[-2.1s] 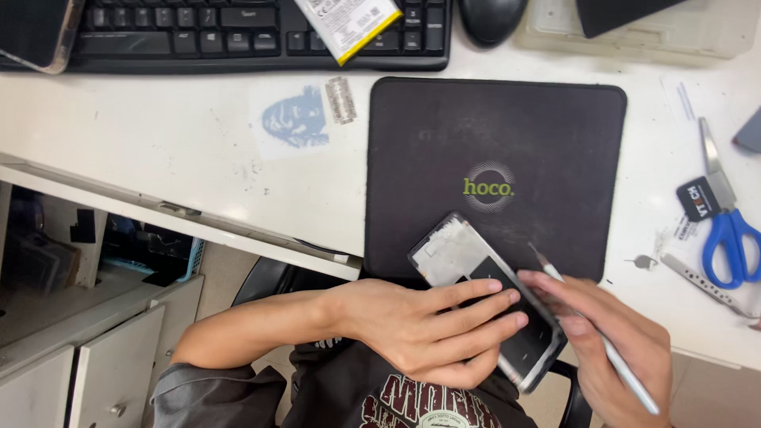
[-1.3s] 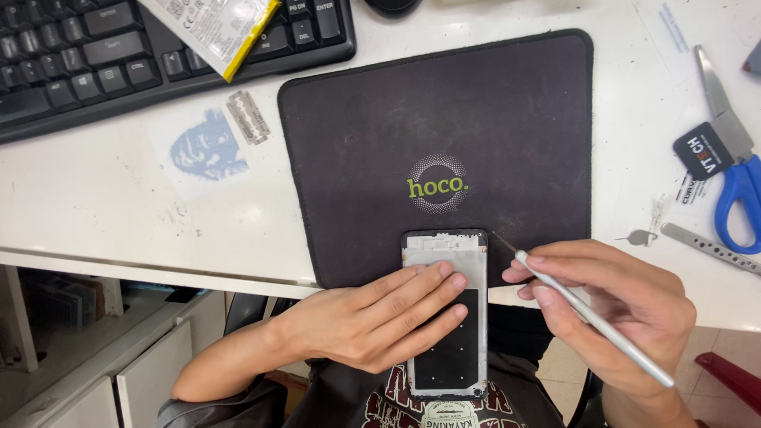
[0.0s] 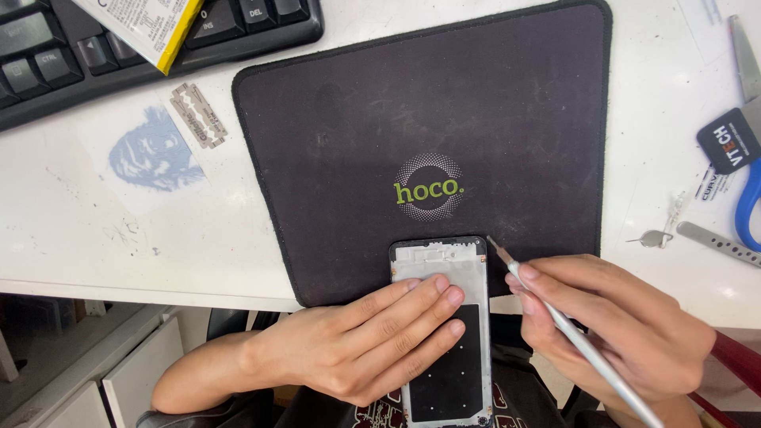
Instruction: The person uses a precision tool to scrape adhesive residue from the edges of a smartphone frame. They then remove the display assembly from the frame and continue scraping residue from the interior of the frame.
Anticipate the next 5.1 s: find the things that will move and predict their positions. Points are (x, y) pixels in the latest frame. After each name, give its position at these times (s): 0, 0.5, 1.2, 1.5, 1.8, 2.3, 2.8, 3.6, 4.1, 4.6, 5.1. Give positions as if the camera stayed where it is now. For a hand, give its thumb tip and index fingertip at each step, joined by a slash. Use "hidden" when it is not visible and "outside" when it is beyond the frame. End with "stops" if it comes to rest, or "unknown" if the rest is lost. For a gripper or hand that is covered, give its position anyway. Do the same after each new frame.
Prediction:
silver precision knife: (579, 339) (572, 336) (590, 320) (588, 329) (594, 321) (603, 290) (610, 291) (590, 287) (570, 289) (570, 288) (556, 294)
left hand: (421, 323)/(459, 314) (416, 329)/(456, 315) (418, 333)/(460, 315) (418, 334)/(457, 314) (418, 334)/(457, 314) (418, 331)/(454, 314) (416, 333)/(455, 314) stops
right hand: (516, 285)/(532, 263) (514, 285)/(523, 260) (519, 272)/(526, 251) (519, 272)/(523, 250) (523, 271)/(527, 248) (521, 263)/(514, 243) (528, 257)/(520, 239) (511, 259)/(504, 236) (493, 263)/(487, 239) (492, 260)/(487, 237) (484, 264)/(478, 241)

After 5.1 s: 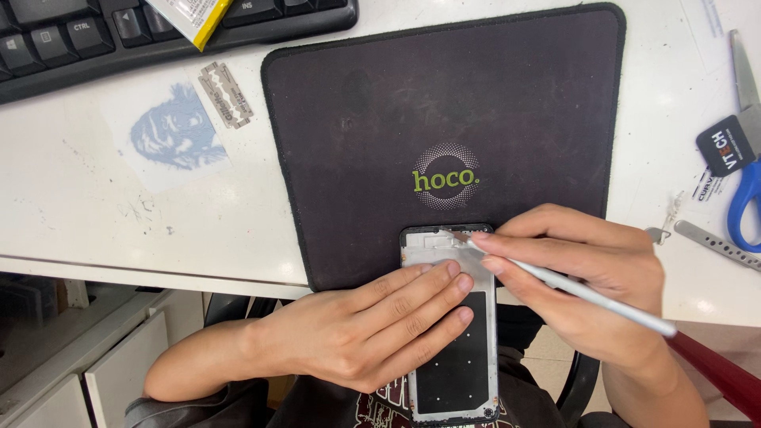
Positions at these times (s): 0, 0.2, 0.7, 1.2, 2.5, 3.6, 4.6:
smartphone chassis with circuit board and orange flex cable: (451, 325) (450, 324) (449, 326) (451, 326) (447, 320) (448, 315) (439, 391)
silver precision knife: (564, 283) (558, 284) (551, 283) (549, 285) (528, 281) (546, 279) (658, 237)
left hand: (422, 325)/(462, 304) (421, 325)/(462, 302) (421, 325)/(461, 304) (422, 323)/(463, 304) (418, 331)/(462, 306) (419, 324)/(461, 300) (391, 398)/(417, 373)
right hand: (492, 255)/(489, 231) (491, 256)/(487, 233) (481, 254)/(477, 230) (477, 254)/(475, 231) (458, 259)/(453, 232) (481, 257)/(481, 230) (680, 215)/(653, 178)

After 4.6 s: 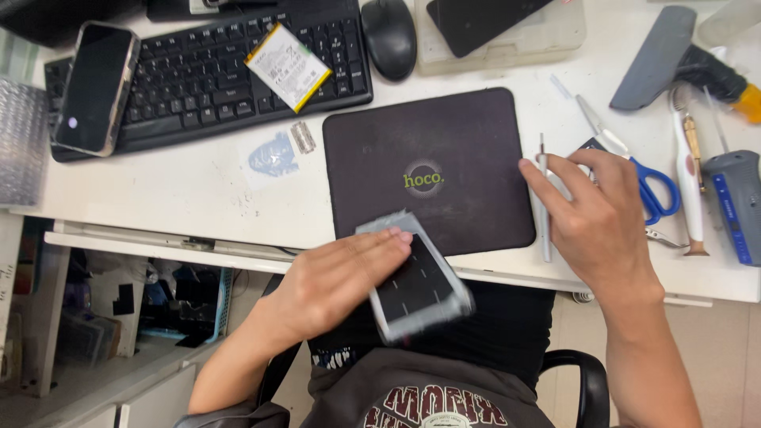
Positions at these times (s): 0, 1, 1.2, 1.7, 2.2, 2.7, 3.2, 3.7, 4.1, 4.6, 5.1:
smartphone chassis with circuit board and orange flex cable: (413, 278) (433, 231) (438, 224) (477, 203) (480, 205) (469, 204) (470, 202) (459, 196) stops
silver precision knife: (543, 200) (560, 171) stops
replacement display panel with reddish backing and stickers: (485, 17) (485, 17) (485, 17) (485, 17) outside outside outside (426, 136) (432, 194) (441, 258) (451, 268)
small red pull tab: hidden outside outside outside outside outside outside (478, 67) (470, 126) (479, 201) (478, 209)
left hand: (382, 271)/(397, 249) (412, 218)/(433, 210) (411, 217)/(423, 183) (442, 159)/(424, 93) (515, 23)/outside (506, 12)/outside (526, 16)/outside (392, 120)/(456, 144) (388, 169)/(468, 185) (401, 226)/(468, 252) (411, 260)/(464, 259)
right hand: (554, 188)/(526, 162) (471, 253)/(462, 213) (471, 239)/(460, 216) (496, 217)/(495, 189) (498, 212)/(499, 189) (490, 207)/(492, 182) (495, 206)/(493, 180) (493, 200)/(488, 177) (504, 205)/(498, 184) (519, 233)/(533, 222) (489, 224)/(502, 211)

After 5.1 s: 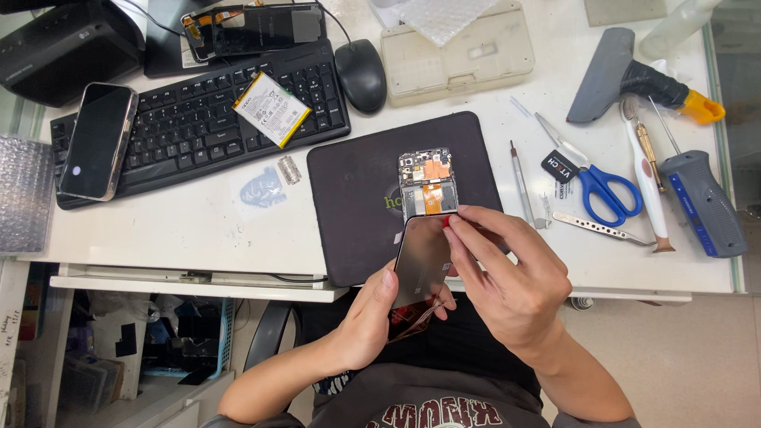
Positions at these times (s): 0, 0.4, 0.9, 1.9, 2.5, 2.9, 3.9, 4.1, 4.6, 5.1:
smartphone chassis with circuit board and orange flex cable: (432, 204) (432, 204) (432, 204) (432, 204) (432, 204) (428, 216) (406, 226) (397, 240) (397, 243) (469, 46)
replacement display panel with reddish backing and stickers: (421, 269) (421, 267) (421, 266) (401, 272) (222, 153) (207, 131) (224, 131) stops
grey and black display panel with orange flex cable: (252, 31) (252, 31) (252, 31) (252, 31) (252, 31) (252, 31) (252, 31) (252, 31) (252, 31) (282, 35)
small red pull tab: (446, 221) (447, 221) (489, 197) (564, 153) stops
left hand: (386, 265)/(441, 270) (389, 274)/(441, 259) (380, 267)/(442, 268) (367, 255)/(425, 266) (219, 135)/(225, 125) (196, 108)/(190, 106) (360, 273)/(335, 189) (380, 307)/(364, 195) (389, 291)/(359, 189) (239, 55)/(252, 12)
right hand: (452, 229)/(457, 213) (450, 230)/(453, 217) (469, 226)/(478, 218) (510, 220)/(506, 187) (417, 257)/(459, 197) (420, 251)/(459, 189) (455, 258)/(423, 185) (463, 287)/(425, 196) (458, 285)/(425, 200) (501, 83)/(489, 5)

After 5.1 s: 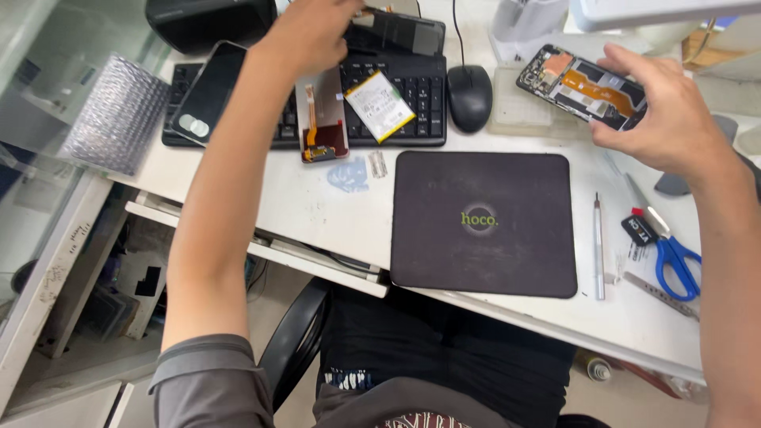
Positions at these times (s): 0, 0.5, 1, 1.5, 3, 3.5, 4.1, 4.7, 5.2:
grey and black display panel with orange flex cable: (383, 32) (379, 28) (315, 36) (270, 84) (452, 215) (431, 205) (437, 195) stops
black plastic phone midframe: hidden hidden hidden (311, 99) (492, 237) (508, 265) (509, 276) stops
left hand: (338, 41)/(362, 4) (332, 57)/outside (320, 67)/(304, 15) (245, 127)/(229, 75) (380, 210)/(417, 226) (376, 243)/(380, 195) (378, 249)/(387, 186) (381, 241)/(392, 191) (386, 242)/(390, 186)
right hand: (596, 130)/(608, 52) (625, 127)/(643, 58) (672, 178)/(700, 111) (642, 223)/(667, 158) (535, 258)/(530, 231) (552, 280)/(544, 261) (554, 287)/(544, 270) (562, 280)/(539, 259) (578, 271)/(555, 234)

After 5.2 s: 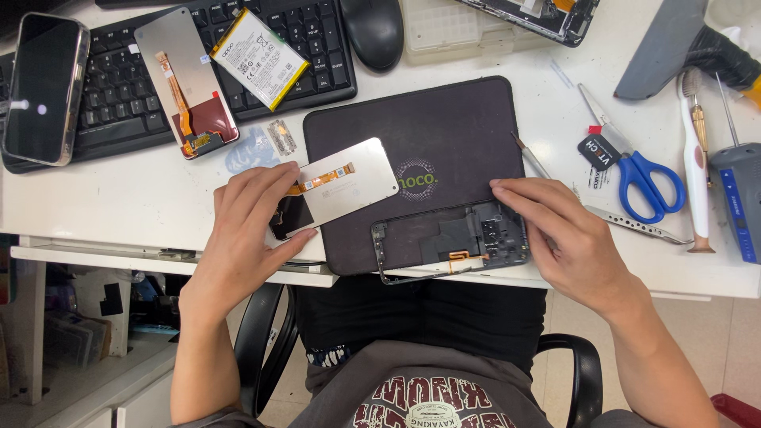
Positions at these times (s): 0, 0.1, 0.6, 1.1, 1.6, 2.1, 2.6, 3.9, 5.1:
grey and black display panel with orange flex cable: (332, 189) (332, 189) (325, 196) (320, 209) (288, 220) (276, 238) (289, 233) (202, 263) hidden
black plastic phone midframe: (449, 243) (444, 244) (443, 248) (443, 251) (446, 236) (448, 233) (448, 226) (458, 224) (450, 228)
left hand: (311, 236)/(296, 172) (312, 236)/(295, 171) (305, 243)/(284, 164) (304, 256)/(258, 182) (288, 275)/(200, 217) (266, 304)/(200, 231) (307, 295)/(251, 231) (230, 296)/(115, 307) (147, 294)/(148, 291)
right hand: (528, 223)/(496, 190) (525, 221)/(499, 189) (482, 291)/(476, 206) (485, 289)/(478, 209) (483, 274)/(485, 198) (483, 270)/(490, 192) (483, 266)/(491, 190) (499, 254)/(503, 191) (480, 269)/(493, 192)

